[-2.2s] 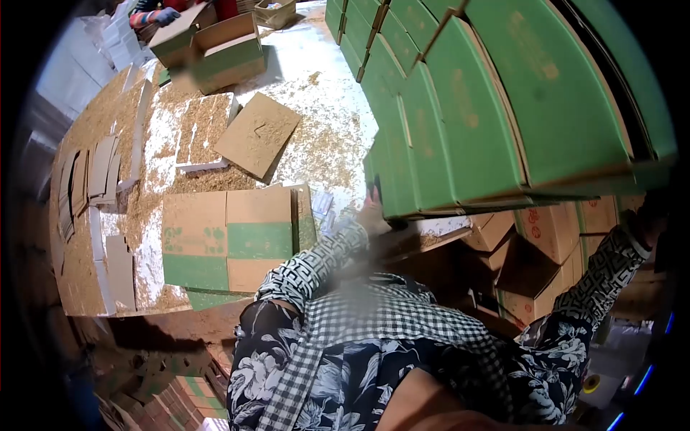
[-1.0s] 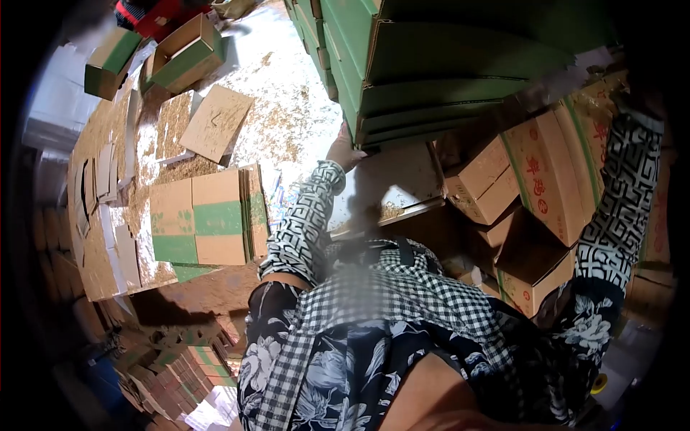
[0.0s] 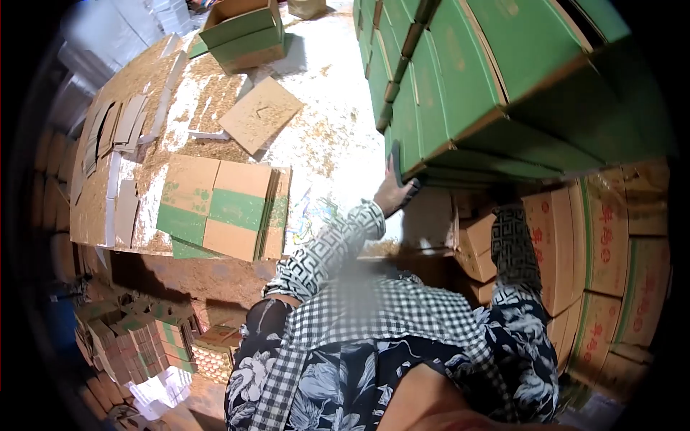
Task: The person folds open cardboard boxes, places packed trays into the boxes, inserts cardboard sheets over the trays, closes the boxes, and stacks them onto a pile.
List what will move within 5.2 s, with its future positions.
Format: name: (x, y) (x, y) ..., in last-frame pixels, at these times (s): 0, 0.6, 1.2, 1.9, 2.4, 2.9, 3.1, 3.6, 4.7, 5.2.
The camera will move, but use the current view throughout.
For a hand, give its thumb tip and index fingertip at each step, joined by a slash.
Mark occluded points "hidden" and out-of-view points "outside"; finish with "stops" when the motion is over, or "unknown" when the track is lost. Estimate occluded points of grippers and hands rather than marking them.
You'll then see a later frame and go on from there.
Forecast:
stack of green boxes: (501, 97) (474, 102) (434, 127) stops
pile of flattened cartons: (223, 212) (223, 212) (221, 208) (175, 209) (172, 211) (149, 210) (162, 212) (157, 211) (150, 213) (150, 213)
green and brown carton: (213, 207) (213, 207) (212, 204) (168, 206) (166, 209) (146, 208) (160, 210) (156, 208) (151, 212) (151, 212)
brown cardboard sheet: (261, 114) (261, 114) (261, 114) (261, 114) (241, 109) (173, 137) stops
left hand: (417, 182)/(392, 147) (404, 180)/(380, 151) (210, 222)/(196, 202) (160, 238)/(148, 229) (155, 239)/(144, 230) (120, 215)/(118, 211) (129, 204)/(127, 203) (137, 210)/(127, 207) (118, 222)/(118, 216) (80, 266)/(81, 265)
right hand: (523, 163)/(520, 159) (500, 182)/(495, 173) (317, 206)/(341, 195) (222, 163)/(247, 149) (226, 126)/(247, 122) (162, 171)/(176, 159) (184, 195)/(200, 184) (166, 175)/(173, 169) (117, 216)/(114, 214) (115, 237)/(117, 234)

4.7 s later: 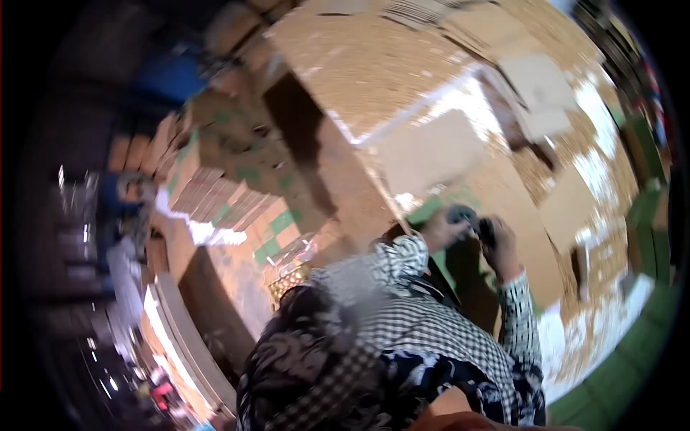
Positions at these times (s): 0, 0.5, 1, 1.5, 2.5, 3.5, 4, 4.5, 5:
green and brown carton: (488, 251) (488, 251) (488, 251) (488, 251) (530, 265) (510, 244) (523, 256) (490, 256) (505, 261)
left hand: (468, 224)/(471, 212) (272, 100)/(275, 102) (261, 93)/(264, 94) (347, 109)/(345, 100) (519, 165)/(524, 160) (455, 110)/(472, 107) (505, 223)/(532, 195) (499, 207)/(500, 193) (494, 228)/(492, 191)
right hand: (484, 233)/(483, 223) (419, 198)/(421, 193) (365, 143)/(371, 139) (431, 229)/(444, 224) (597, 332)/(587, 328) (564, 350)/(578, 344) (558, 283)/(589, 275) (477, 340)/(495, 313) (570, 305)/(574, 285)

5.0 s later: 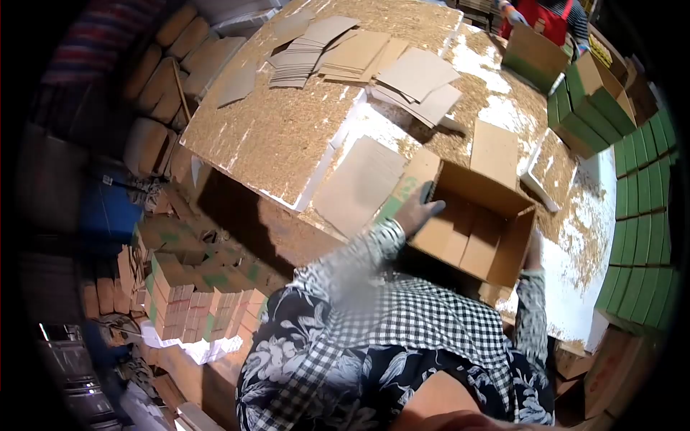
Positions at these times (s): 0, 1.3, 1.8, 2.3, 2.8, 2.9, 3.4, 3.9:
white foam tray packed with husks: (289, 172) (507, 191) (500, 228) (491, 221) stops
grey-brown cardboard sheet: (359, 185) (359, 185) (359, 185) (359, 185) (359, 185) (361, 178) (409, 165) (388, 148)
left hand: (447, 204)/(430, 180) (469, 167)/(464, 156) (426, 194)/(443, 199) (449, 190)/(444, 175) (365, 182)/(353, 174) (358, 175)/(350, 165) (409, 196)/(412, 178) (380, 177)/(374, 159)
right hand: (541, 213)/(535, 200) (552, 217)/(545, 205) (542, 253)/(553, 242) (528, 227)/(538, 217) (560, 253)/(566, 247) (549, 273)/(552, 272) (541, 242)/(548, 242) (546, 254)/(552, 251)

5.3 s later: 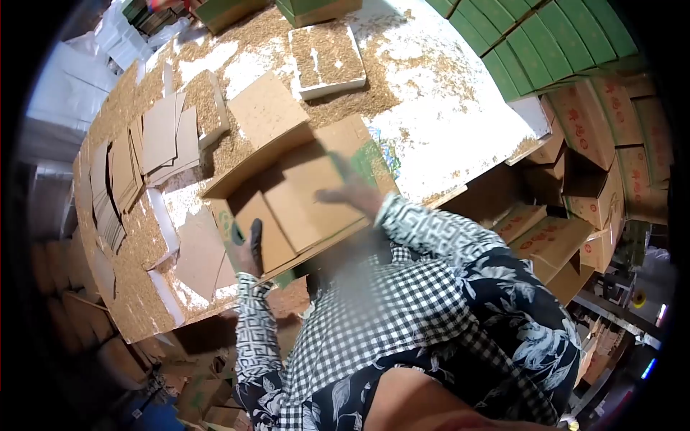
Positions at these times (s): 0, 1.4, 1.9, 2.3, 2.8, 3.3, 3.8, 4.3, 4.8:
green and brown carton: (289, 205) (480, 121) stops
green and brown carton: (345, 151) (244, 200) (279, 203) (283, 227) (291, 204) (294, 203) (282, 202) (280, 216) (280, 216)
white foam tray packed with husks: (327, 59) (327, 59) (327, 59) (327, 59) (323, 55) (326, 59) (299, 165) (269, 198) (275, 214)
left hand: (252, 223)/(239, 214) (160, 236)/(178, 203) (290, 279)/(283, 240) (240, 240)/(235, 228) (236, 218)/(224, 214) (234, 213)/(222, 214) (209, 195)/(235, 187) (247, 133)/(243, 142) (255, 122)/(253, 122)
right hand: (317, 197)/(334, 154) (344, 70)/(353, 90) (280, 150)/(287, 95) (366, 267)/(323, 252) (310, 96)/(321, 95) (354, 59)/(361, 68) (365, 109)/(368, 89) (319, 197)/(328, 176) (390, 126)/(392, 121)

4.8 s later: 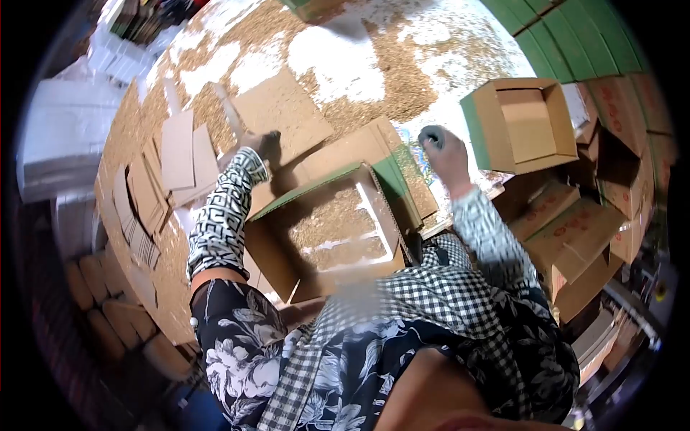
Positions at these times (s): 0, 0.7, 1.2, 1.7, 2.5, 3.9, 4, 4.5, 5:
green and brown carton: (326, 235) (326, 235) (326, 235) (326, 235) (326, 235) (612, 121) (592, 122) (531, 124) (531, 124)
green and brown carton: (350, 167) (350, 167) (350, 167) (350, 167) (350, 167) (350, 167) (350, 167) (350, 167) (318, 212)
brown cardboard sheet: (280, 116) (232, 217) (229, 206) (196, 223) (304, 248) (588, 90) (577, 102) (543, 116) hidden
small printed leaflet: hidden (422, 139) (415, 153) (358, 183) hidden hidden hidden hidden hidden
left hand: (273, 132)/(270, 131) (231, 259)/(222, 250) (237, 264)/(222, 248) (219, 274)/(205, 271) (331, 288)/(318, 268) (501, 184)/(502, 146) (490, 177)/(495, 151) (470, 175)/(470, 158) (247, 243)/(240, 249)
right hand: (423, 142)/(424, 134) (429, 139)/(436, 118) (429, 146)/(431, 139) (372, 186)/(357, 176) (340, 221)/(336, 185) (633, 149)/(624, 134) (618, 139)/(608, 127) (593, 112)/(590, 112) (351, 203)/(373, 170)

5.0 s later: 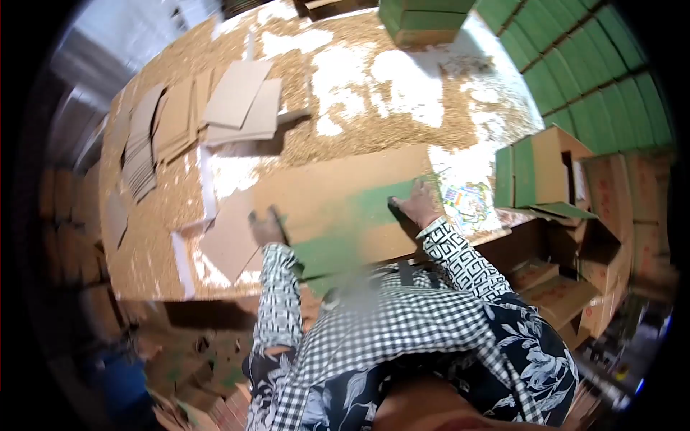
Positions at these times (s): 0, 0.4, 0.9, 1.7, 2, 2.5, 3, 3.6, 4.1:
green and brown carton: (345, 208) (343, 191) (491, 61) (347, 96) (306, 224) (313, 231) (343, 208) (343, 254) (338, 253)
left hand: (268, 207)/(254, 212) (245, 147)/(238, 143) (356, 226)/(334, 206) (351, 245)/(336, 219) (199, 195)/(234, 188) (196, 215)/(211, 194) (291, 257)/(268, 236) (251, 260)/(246, 253) (344, 305)/(342, 263)
right hand: (392, 200)/(418, 179) (408, 207)/(394, 163) (528, 84)/(529, 83) (400, 127)/(387, 112) (378, 242)/(365, 229) (445, 144)/(437, 148) (422, 204)/(430, 194) (450, 202)/(463, 195) (367, 171)/(369, 125)

